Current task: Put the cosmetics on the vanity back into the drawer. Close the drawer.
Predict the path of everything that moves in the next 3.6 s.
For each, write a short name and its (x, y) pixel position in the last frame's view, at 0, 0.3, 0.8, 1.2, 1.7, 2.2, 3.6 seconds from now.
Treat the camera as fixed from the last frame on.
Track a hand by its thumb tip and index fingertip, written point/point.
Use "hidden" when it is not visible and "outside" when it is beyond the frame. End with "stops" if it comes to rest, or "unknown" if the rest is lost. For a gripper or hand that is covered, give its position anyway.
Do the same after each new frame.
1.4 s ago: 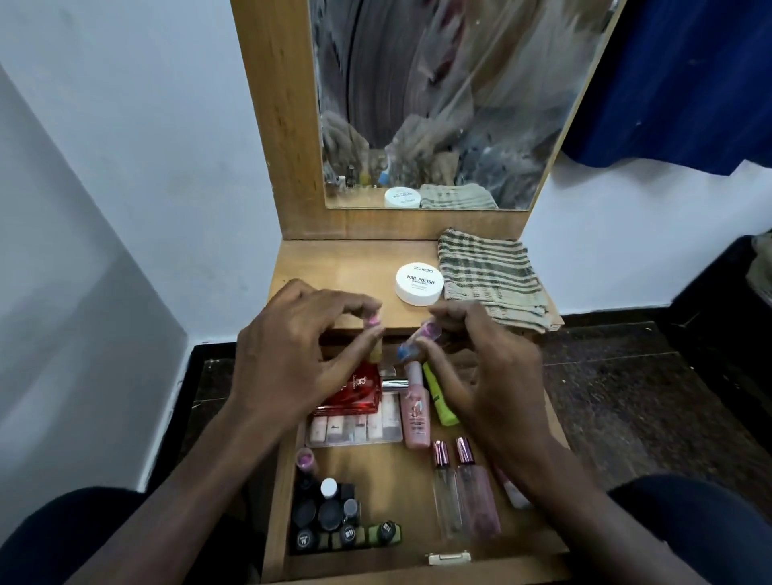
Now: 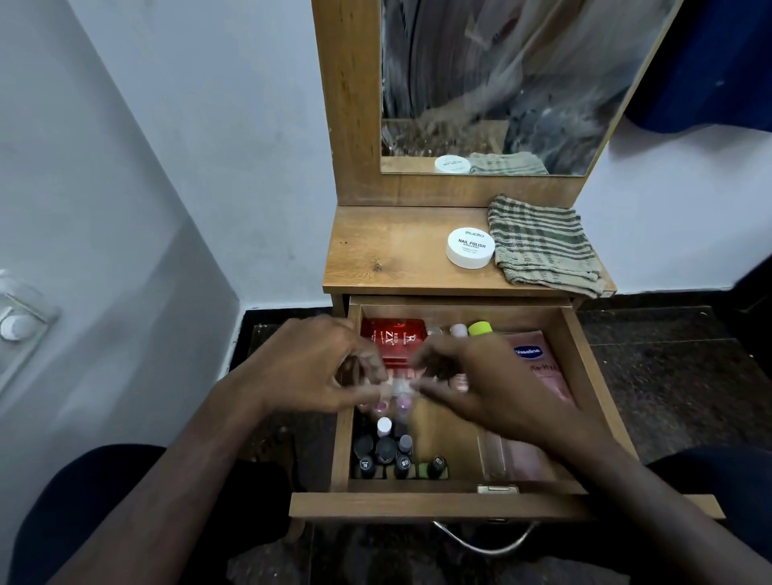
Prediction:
round white nail polish remover jar: (470, 247) (470, 247) (466, 259) (448, 388) (446, 431) (464, 443) (464, 443)
wooden drawer with metal handle: (470, 416) (470, 416) (470, 416) (470, 416) (470, 416) (474, 424) (459, 324)
left hand: (393, 390)/(384, 375) (393, 298)/(389, 265) (402, 298)/(386, 251) (403, 299)/(386, 251) (407, 300)/(390, 252) (409, 536)/(411, 336) (399, 337)/(356, 230)
right hand: (412, 385)/(412, 370) (474, 264)/(486, 233) (457, 280)/(480, 255) (452, 419)/(433, 362) (456, 448)/(424, 398) (578, 540)/(542, 388) (514, 347)/(547, 257)

